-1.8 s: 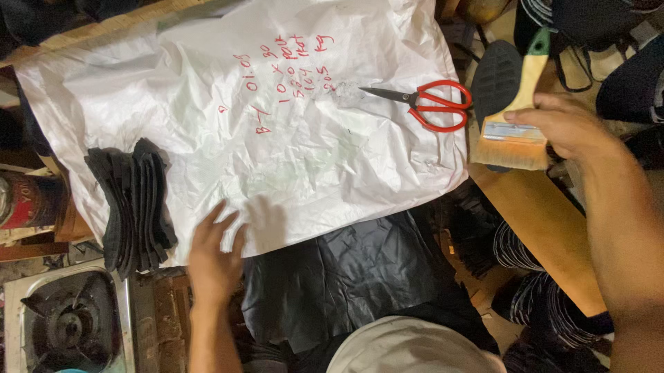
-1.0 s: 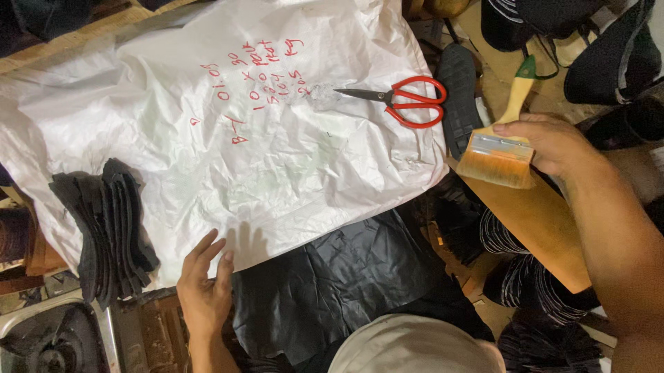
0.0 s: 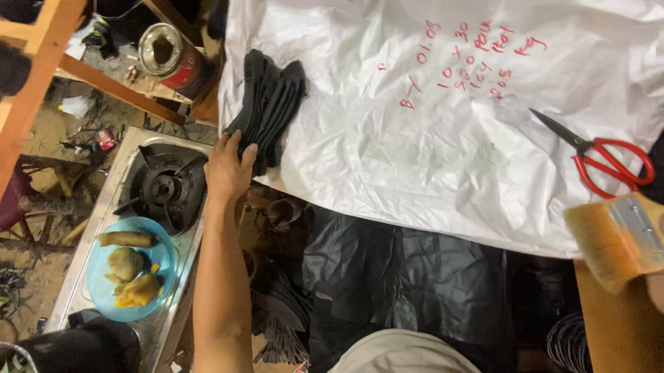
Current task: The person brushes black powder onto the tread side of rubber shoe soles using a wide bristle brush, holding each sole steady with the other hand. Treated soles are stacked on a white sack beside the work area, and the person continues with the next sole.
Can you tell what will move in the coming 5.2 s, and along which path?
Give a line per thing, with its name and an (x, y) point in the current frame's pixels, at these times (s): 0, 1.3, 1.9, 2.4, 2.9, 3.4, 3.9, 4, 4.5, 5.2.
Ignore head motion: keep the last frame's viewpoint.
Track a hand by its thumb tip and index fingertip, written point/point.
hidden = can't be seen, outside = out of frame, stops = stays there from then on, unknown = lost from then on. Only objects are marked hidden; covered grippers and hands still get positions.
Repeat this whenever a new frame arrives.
wide bristle brush with green-tipped handle: (635, 230) (549, 157) (456, 85) (445, 95) (411, 148) (422, 157) (442, 149) (416, 167) (433, 118) (475, 96)
black rubber shoe sole: (249, 104) (352, 80) (410, 153) (408, 155) (419, 141) (429, 134) (431, 129) (431, 129) (419, 139) (397, 150)
left hand: (253, 146)/(235, 129) (307, 141)/(304, 125) (376, 192)/(373, 178) (374, 189)/(372, 177) (376, 185)/(376, 169) (380, 182)/(372, 160) (384, 173)/(376, 154) (389, 176)/(380, 154) (382, 181)/(376, 162) (366, 178)/(365, 165)
right hand: outside/(639, 205) (550, 166)/(558, 140) (435, 96)/(449, 100) (442, 106)/(445, 104) (410, 149)/(420, 146) (416, 168)/(421, 157) (429, 167)/(433, 153) (423, 169)/(429, 157) (427, 127)/(439, 124) (461, 113)/(465, 106)

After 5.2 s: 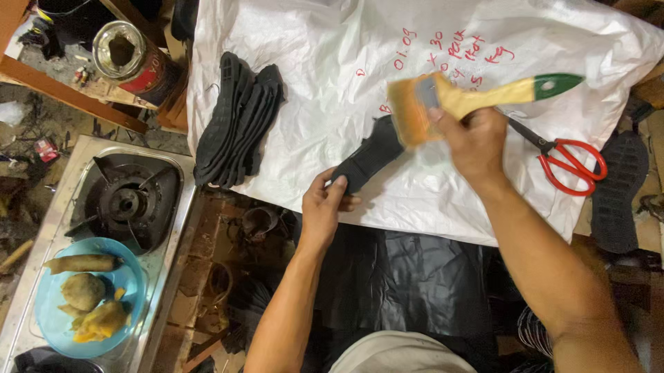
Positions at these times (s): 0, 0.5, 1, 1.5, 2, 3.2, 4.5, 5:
wide bristle brush with green-tipped handle: (446, 100) (405, 109) (366, 167) (432, 94) (455, 182) (633, 219) (596, 227) (621, 235)
black rubber shoe sole: (373, 153) (370, 159) (372, 153) (374, 157) (422, 167) (620, 194) (629, 188) (633, 192)
left hand: (345, 182)/(342, 169) (337, 190)/(336, 179) (338, 194)/(338, 182) (329, 187)/(337, 178) (379, 213)/(383, 203) (405, 269)/(412, 260) (394, 260)/(400, 253) (384, 249)/(390, 240)
right hand: (434, 116)/(437, 110) (397, 128)/(410, 118) (363, 179)/(375, 176) (413, 97)/(434, 100) (462, 190)/(451, 198) (610, 228)/(641, 213) (540, 226)/(599, 227) (570, 242)/(627, 239)

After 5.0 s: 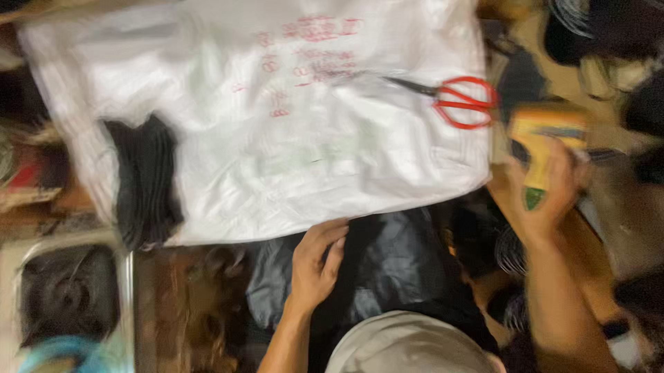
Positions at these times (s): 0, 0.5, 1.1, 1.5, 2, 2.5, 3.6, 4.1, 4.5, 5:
wide bristle brush with green-tipped handle: (546, 140) (506, 108) (500, 158) (426, 95) (326, 64) (321, 95) (324, 152) (305, 152) (312, 150) (345, 57)
black rubber shoe sole: (127, 184) (144, 169) (66, 140) (300, 146) (318, 142) (316, 150) (314, 118) (314, 134) (318, 135) (317, 149)
left hand: (341, 239)/(344, 229) (125, 123)/(102, 117) (46, 99)/(13, 100) (282, 179)/(270, 167) (315, 195)/(294, 178) (314, 190)/(297, 173) (313, 179)/(298, 160) (309, 193)/(291, 172) (310, 191)/(288, 170) (308, 200)/(301, 181)
right hand: (509, 162)/(552, 142) (504, 148)/(520, 124) (497, 167)/(507, 158) (427, 101)/(433, 89) (321, 79)/(335, 71) (326, 103)/(332, 92) (350, 159)/(338, 146) (323, 154)/(318, 142) (324, 150)/(319, 144) (346, 77)/(358, 74)

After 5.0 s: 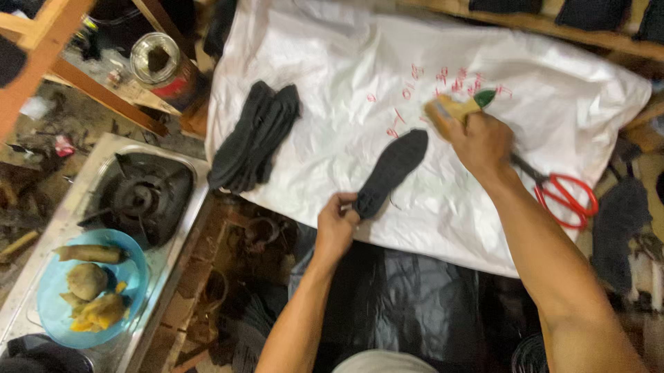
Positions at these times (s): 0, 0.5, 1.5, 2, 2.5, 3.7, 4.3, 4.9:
wide bristle brush with green-tipped handle: (452, 109) (452, 117) (385, 208) (442, 106) (443, 105) (386, 286) (345, 261) (396, 282)
black rubber shoe sole: (390, 174) (371, 173) (389, 162) (383, 165) (391, 177) (549, 232) (584, 227) (618, 231)
left hand: (356, 213)/(357, 194) (340, 194)/(342, 195) (349, 190)/(358, 190) (346, 202)/(346, 187) (357, 227)/(367, 214) (503, 241)/(514, 213) (558, 256)/(558, 234) (469, 183)/(463, 156)
right hand: (444, 125)/(456, 128) (443, 134)/(444, 134) (387, 222)/(388, 206) (444, 112)/(453, 113) (414, 134)/(431, 134) (356, 289)/(363, 288) (371, 283)/(382, 264) (398, 290)/(403, 281)

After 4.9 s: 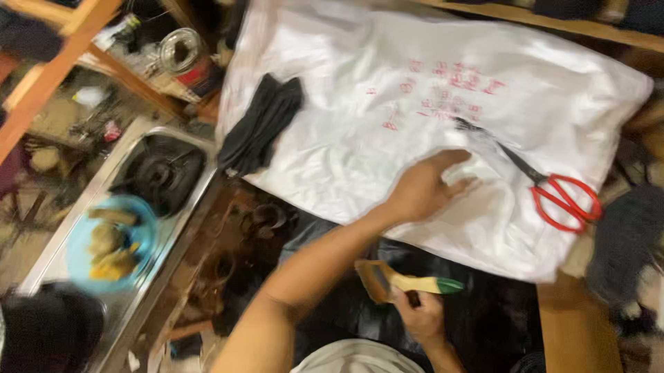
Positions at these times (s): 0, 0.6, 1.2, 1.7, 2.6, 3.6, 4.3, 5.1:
wide bristle brush with green-tipped handle: (392, 282) (422, 295) (470, 285) (510, 195) (422, 171) (406, 166) (462, 109) (430, 135)
black rubber shoe sole: (247, 122) (265, 115) (255, 74) (389, 167) (408, 154) (399, 155) (399, 164) (388, 164)
left hand: (468, 185)/(465, 158) (287, 87)/(274, 70) (283, 76)/(258, 46) (362, 190)/(360, 182) (379, 203)/(382, 180) (370, 198)/(373, 180) (373, 203)/(375, 187) (362, 204)/(364, 182)
right hand: (394, 290)/(400, 282) (433, 283)/(420, 272) (492, 273)/(472, 257) (501, 195)/(506, 176) (408, 179)/(415, 173) (404, 177)/(412, 165) (431, 131)/(450, 137) (432, 133)/(445, 135)

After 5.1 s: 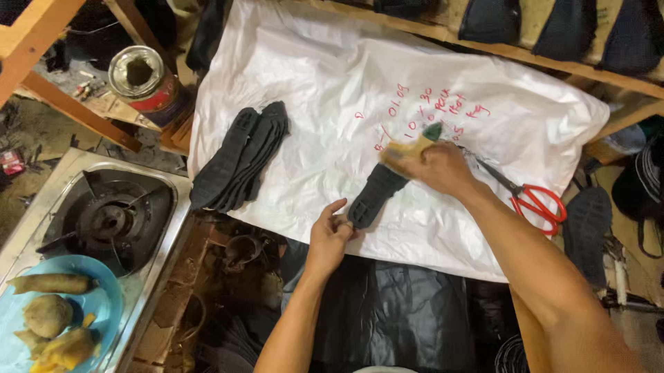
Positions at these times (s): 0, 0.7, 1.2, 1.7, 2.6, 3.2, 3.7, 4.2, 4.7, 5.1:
wide bristle brush with green-tipped handle: (408, 153) (368, 195) (421, 126) (365, 185) (426, 126) (365, 186) (421, 152) (371, 293) (345, 278) (342, 284)
black rubber shoe sole: (382, 184) (371, 177) (369, 187) (371, 177) (366, 186) (364, 185) (328, 192) (507, 215) (535, 225) (555, 232)
left hand: (349, 225)/(346, 202) (340, 218)/(340, 214) (339, 219)/(342, 213) (337, 209)/(349, 207) (339, 229)/(329, 204) (341, 227)/(332, 202) (305, 228)/(300, 203) (470, 242)/(473, 205) (511, 260)/(511, 242) (535, 276)/(526, 250)
right hand: (411, 152)/(421, 152) (368, 204)/(368, 189) (405, 139)/(415, 130) (364, 191)/(367, 181) (414, 134)/(420, 134) (361, 198)/(371, 195) (406, 161)/(414, 163) (357, 291)/(356, 282) (350, 296)/(350, 285) (349, 306)/(350, 292)

